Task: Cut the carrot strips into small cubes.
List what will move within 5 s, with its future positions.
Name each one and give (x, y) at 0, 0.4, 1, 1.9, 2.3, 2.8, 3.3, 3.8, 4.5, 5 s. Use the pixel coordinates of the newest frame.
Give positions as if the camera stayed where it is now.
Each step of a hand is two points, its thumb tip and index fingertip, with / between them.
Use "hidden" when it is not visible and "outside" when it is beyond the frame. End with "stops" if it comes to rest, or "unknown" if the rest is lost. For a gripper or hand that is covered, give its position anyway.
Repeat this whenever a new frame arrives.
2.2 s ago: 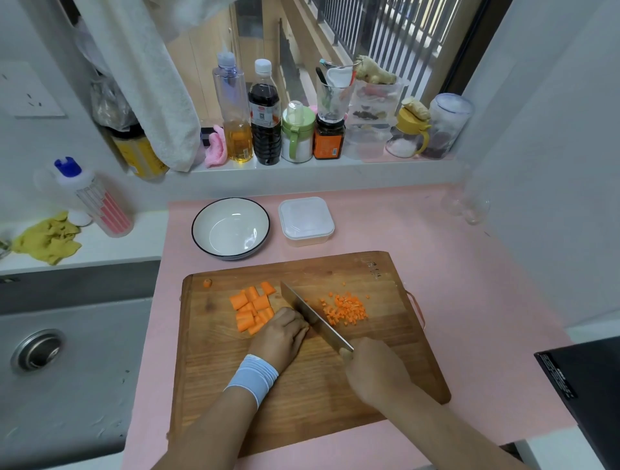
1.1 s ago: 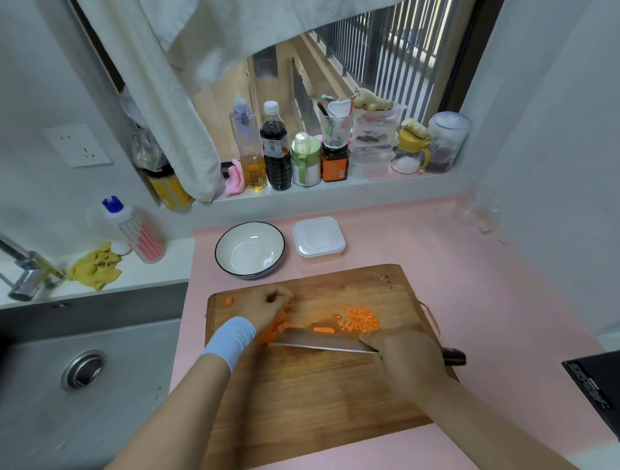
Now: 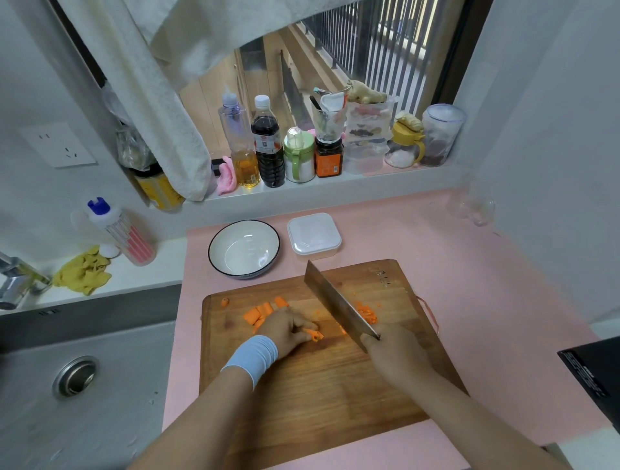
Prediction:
cleaver with black handle: (343, 308) (340, 321) (338, 330) (332, 331) (330, 331) (331, 332) (329, 330) (329, 332) (325, 332) (323, 334)
left hand: (310, 339)/(318, 331) (311, 342)/(320, 327) (305, 347)/(307, 335) (308, 342)/(315, 331) (316, 351)/(318, 348) (310, 347)/(320, 342) (318, 347)/(320, 348) stops
right hand: (365, 332)/(364, 349) (361, 344)/(363, 364) (360, 353)/(364, 378) (351, 353)/(350, 375) (350, 354)/(346, 373) (349, 356)/(347, 377) (348, 355)/(343, 368) (348, 355)/(343, 367) (342, 357)/(340, 370) (342, 360)/(338, 370)

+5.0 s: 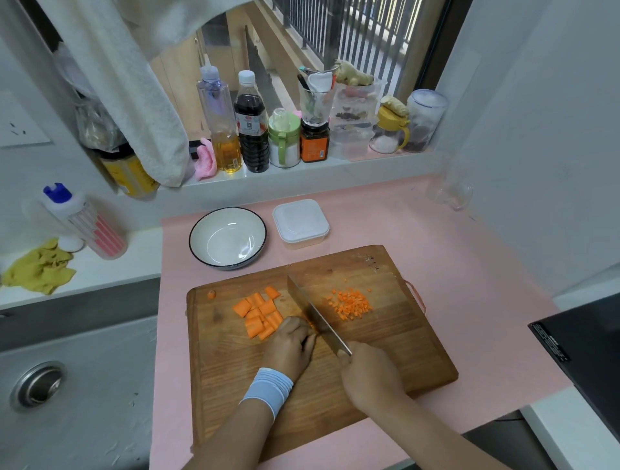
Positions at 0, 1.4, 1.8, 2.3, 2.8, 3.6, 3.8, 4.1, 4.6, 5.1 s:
cleaver with black handle: (322, 322) (323, 330) (320, 323) (337, 309) (361, 301) (366, 315) (357, 314) (342, 319) (341, 303) (340, 310)
stack of carrot slices: (271, 292) (271, 292) (271, 292) (271, 292) (271, 292) (271, 292) (271, 292) (271, 292) (281, 294) (323, 319)
left hand: (312, 337)/(312, 338) (310, 338)/(311, 339) (310, 337)/(313, 338) (315, 328)/(318, 327) (273, 295)/(285, 287) (292, 294)/(312, 289) (271, 293)/(289, 285) (261, 308)/(272, 297) (284, 293)/(278, 282) (321, 321)/(319, 314)
right hand: (342, 347)/(338, 357) (345, 355)/(342, 365) (339, 347)/(340, 361) (355, 330)/(360, 351) (388, 307)/(381, 310) (410, 318)/(391, 319) (385, 326)/(380, 331) (363, 333)/(366, 351) (360, 324)/(361, 343) (361, 326)/(364, 346)

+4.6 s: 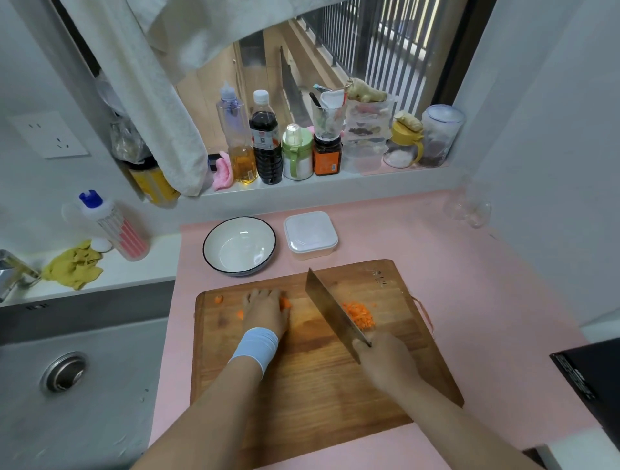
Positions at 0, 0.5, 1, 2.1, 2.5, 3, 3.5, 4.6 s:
cleaver with black handle: (339, 316) (337, 322) (334, 334) (329, 324) (328, 325) (324, 321) (332, 317) (346, 333)
stack of carrot slices: (285, 303) (324, 331) hidden hidden hidden (323, 336) (322, 334) (336, 308)
left hand: (287, 302)/(282, 291) (321, 333)/(319, 326) (322, 336)/(324, 334) (323, 335)/(324, 336) (324, 336)/(324, 338) (319, 338)/(319, 338) (311, 333)/(314, 336) (335, 313)/(336, 307)
right hand: (357, 339)/(357, 358) (358, 340)/(360, 361) (358, 349)/(353, 347) (351, 342)/(350, 351) (351, 345)/(353, 356) (351, 345)/(348, 355) (354, 329)/(361, 343) (407, 347)/(376, 339)

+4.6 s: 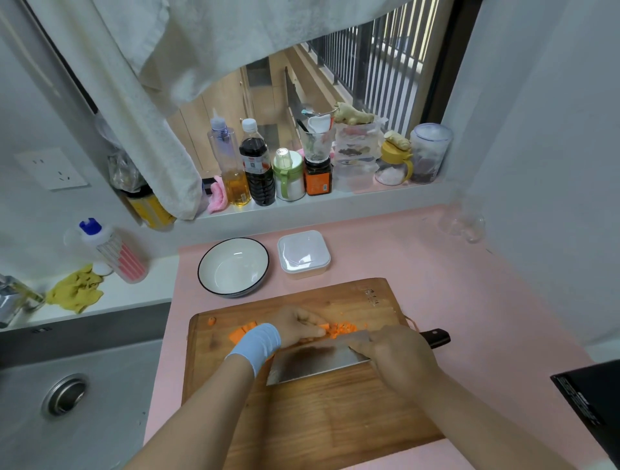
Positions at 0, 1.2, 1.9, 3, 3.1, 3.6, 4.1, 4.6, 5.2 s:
cleaver with black handle: (334, 357) (336, 334) (317, 350) (310, 349) (309, 349) (303, 345) (303, 349) (299, 344) (302, 350)
stack of carrot slices: (325, 329) (314, 360) (308, 361) (303, 360) stops
left hand: (323, 336)/(324, 329) (314, 365)/(319, 355) (305, 377)/(301, 364) (300, 372)/(298, 364) (300, 371)/(298, 368) stops
right hand: (395, 370)/(364, 362) (357, 357)/(358, 369) (336, 375)/(340, 397) (329, 373)/(326, 391) (327, 373)/(323, 389) (323, 374)/(318, 393) (320, 377)/(319, 390) (317, 370)/(313, 385) (318, 380)/(316, 394)

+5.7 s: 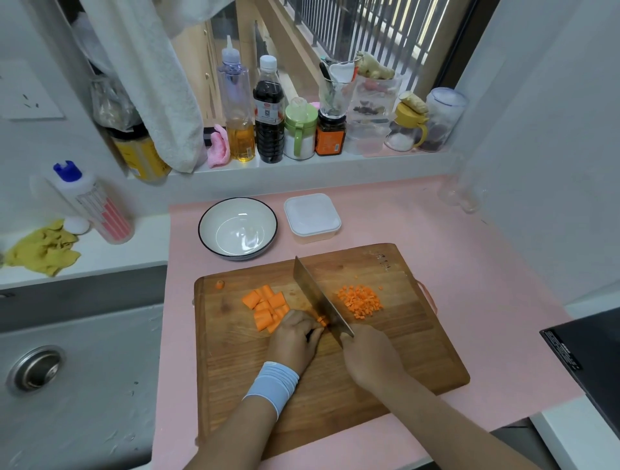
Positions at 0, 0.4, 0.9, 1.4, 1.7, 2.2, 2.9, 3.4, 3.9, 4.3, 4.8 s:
cleaver with black handle: (325, 303) (327, 316) (321, 309) (321, 309) (324, 313) (323, 321) (356, 295) (378, 300) (386, 313) (369, 306) (330, 299)
stack of carrot slices: (323, 321) (320, 322) (318, 324) (320, 324) (317, 324) (325, 322) (335, 319) hidden hidden hidden hidden
left hand: (321, 333)/(319, 333) (319, 333)/(319, 332) (317, 333)/(320, 329) (318, 335)/(317, 333) (318, 333)/(315, 333) (317, 333)/(317, 333) (333, 315)/(329, 318) (292, 273)/(297, 275) (356, 298)/(376, 297) (279, 286)/(296, 272) (288, 314)/(285, 300)
right hand: (345, 330)/(341, 347) (348, 344)/(344, 354) (342, 338)/(338, 349) (342, 338)/(338, 349) (345, 343)/(342, 350) (347, 351)/(343, 353) (375, 318)/(373, 334) (410, 310)/(394, 305) (417, 314)/(399, 315) (404, 315)/(385, 314) (349, 318)/(351, 337)

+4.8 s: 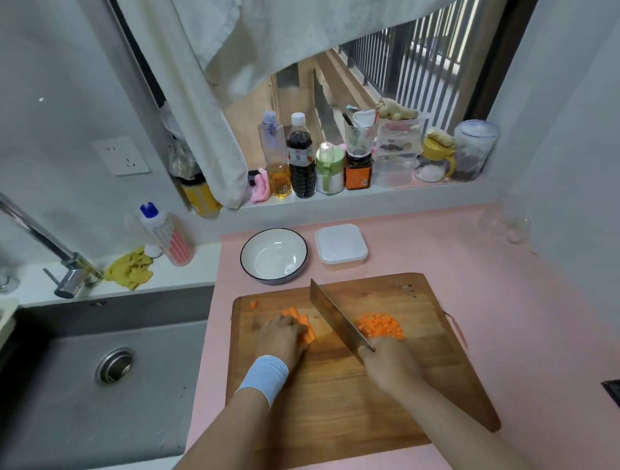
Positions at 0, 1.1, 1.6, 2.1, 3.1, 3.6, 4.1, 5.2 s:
cleaver with black handle: (344, 324) (352, 343) (349, 331) (350, 344) (347, 337) (345, 332) stops
stack of carrot slices: (307, 335) (344, 336) (347, 342) (343, 338) hidden hidden hidden (344, 351)
left hand: (308, 335)/(308, 322) (339, 351)/(347, 344) (337, 349)/(344, 346) (337, 349)/(346, 345) (337, 349)/(343, 348) (338, 353)/(345, 347) (342, 347)/(343, 348) (340, 347)/(342, 348)
right hand: (362, 344)/(363, 363) (375, 357)/(365, 343) (373, 358)/(368, 366) (371, 361)/(364, 354) (367, 357)/(366, 362) (366, 355)/(365, 365) stops

